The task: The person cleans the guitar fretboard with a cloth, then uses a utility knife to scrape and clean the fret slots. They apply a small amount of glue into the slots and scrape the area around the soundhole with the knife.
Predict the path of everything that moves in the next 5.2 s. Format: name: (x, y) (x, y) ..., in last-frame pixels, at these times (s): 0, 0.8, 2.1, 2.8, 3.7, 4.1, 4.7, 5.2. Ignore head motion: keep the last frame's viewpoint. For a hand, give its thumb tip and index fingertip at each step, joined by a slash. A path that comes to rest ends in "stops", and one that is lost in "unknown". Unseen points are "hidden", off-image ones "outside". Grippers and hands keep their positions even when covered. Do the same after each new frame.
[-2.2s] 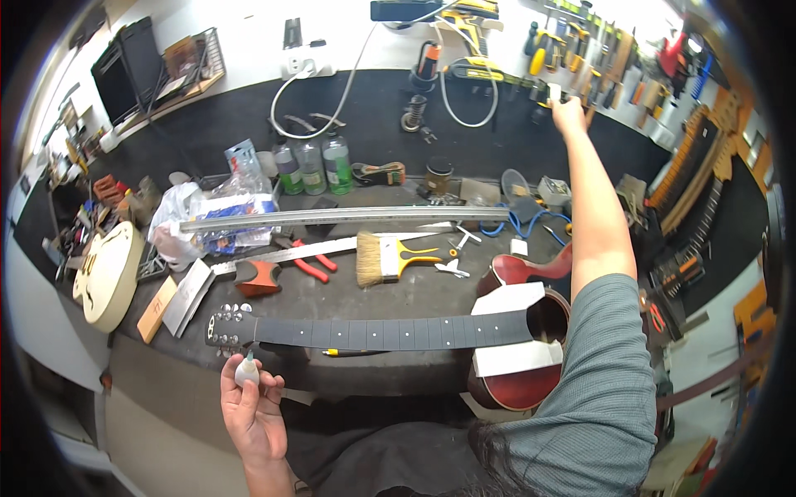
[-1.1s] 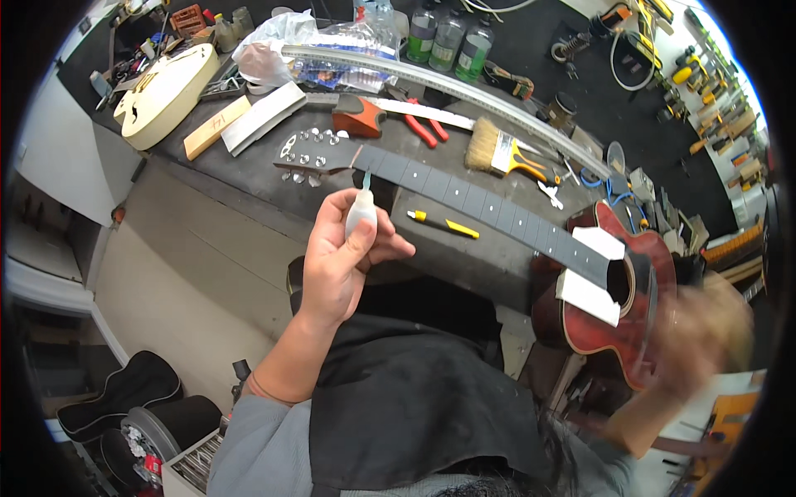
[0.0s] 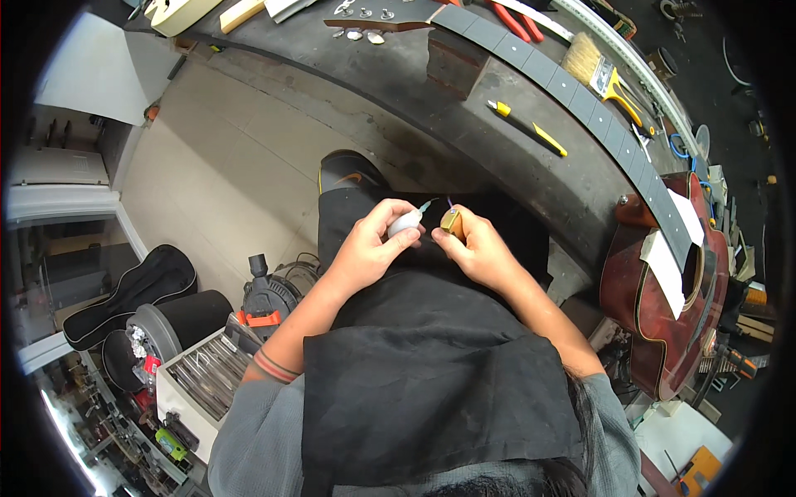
small white glue bottle with needle tip: (405, 222) (418, 215) (406, 204) stops
gold lighter: (453, 224) (446, 232) (424, 190) stops
left hand: (416, 230)/(415, 212) (438, 220)/(434, 213) (415, 211)/(408, 200) stops
right hand: (433, 237)/(448, 235) (444, 245)/(451, 229) (417, 196)/(423, 209) stops

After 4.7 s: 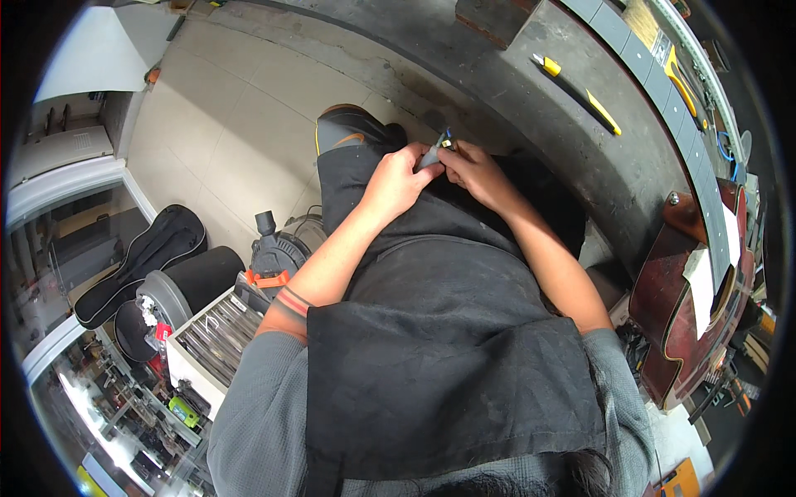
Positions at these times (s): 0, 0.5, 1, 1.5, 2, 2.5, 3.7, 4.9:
small white glue bottle with needle tip: (429, 158) (430, 158) (429, 158) (429, 158) (429, 154) (418, 126) (398, 64) (225, 75)
gold lighter: (449, 144) (449, 144) (448, 145) (449, 144) (456, 147) (490, 180) (503, 196) (530, 216)
left hand: (441, 167)/(431, 154) (440, 169)/(431, 156) (439, 168)/(431, 155) (438, 168)/(431, 155) (438, 165)/(429, 152) (431, 134)/(422, 128) (408, 66)/(399, 67) (213, 82)/(230, 67)
right hand: (439, 151)/(447, 167) (440, 150)/(447, 168) (438, 151)/(448, 168) (439, 151)/(445, 166) (444, 155)/(451, 166) (478, 195)/(490, 184) (494, 207)/(504, 194) (517, 214)/(524, 207)

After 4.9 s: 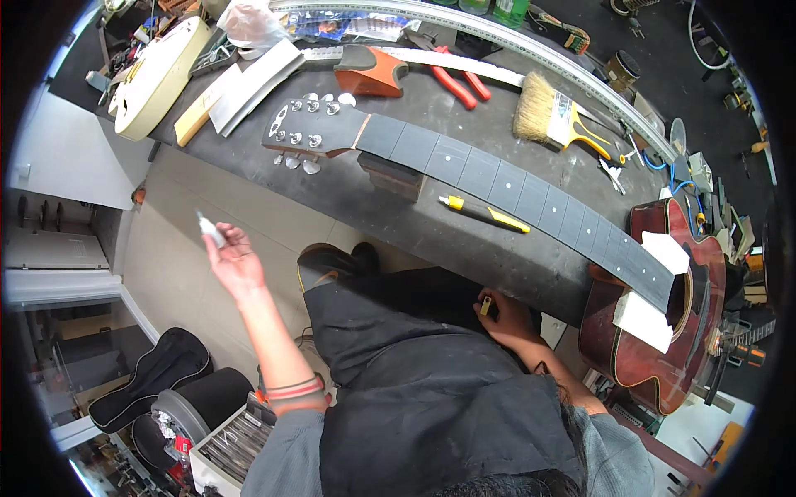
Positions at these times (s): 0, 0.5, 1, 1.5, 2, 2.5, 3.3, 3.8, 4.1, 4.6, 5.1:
small white glue bottle with needle tip: (211, 231) (251, 169) (365, 186) (394, 203) (410, 206) (411, 208) (328, 196) (357, 286) (334, 282) (305, 263) (458, 28)
left hand: (202, 238)/(214, 223) (236, 190)/(251, 153) (382, 229)/(345, 164) (427, 238)/(385, 176) (433, 250)/(402, 178) (435, 245)/(404, 182) (330, 224)/(310, 173) (369, 296)/(346, 274) (347, 284)/(336, 266) (309, 264)/(305, 245) (463, 47)/(460, 38)
right hand: (476, 308)/(482, 299) (477, 304)/(485, 291) (486, 311)/(487, 302) (489, 314)/(488, 307) (487, 302)/(488, 293) (487, 298)/(489, 289) (484, 300)/(488, 293) (484, 298)/(490, 287) (484, 297)/(490, 286) (483, 296)/(492, 284) (476, 291)/(485, 271)

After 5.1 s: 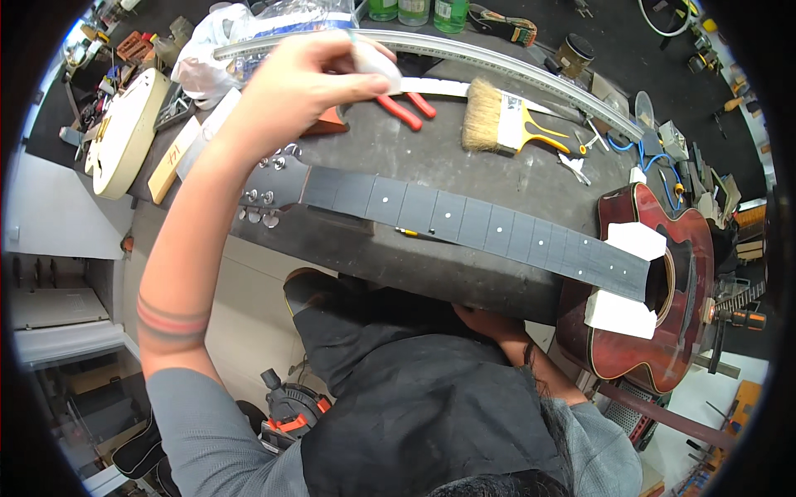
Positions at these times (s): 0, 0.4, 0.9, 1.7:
small white glue bottle with needle tip: (377, 66) (446, 123) stops
gold lighter: hidden hidden (476, 326) (498, 255)
left hand: (385, 83)/(385, 71) (437, 138)/(452, 126) (418, 75)/(432, 50) (437, 246)/(441, 226)
right hand: (455, 301)/(461, 281) (468, 326)/(469, 313) (473, 349)/(470, 315) (499, 277)/(513, 247)

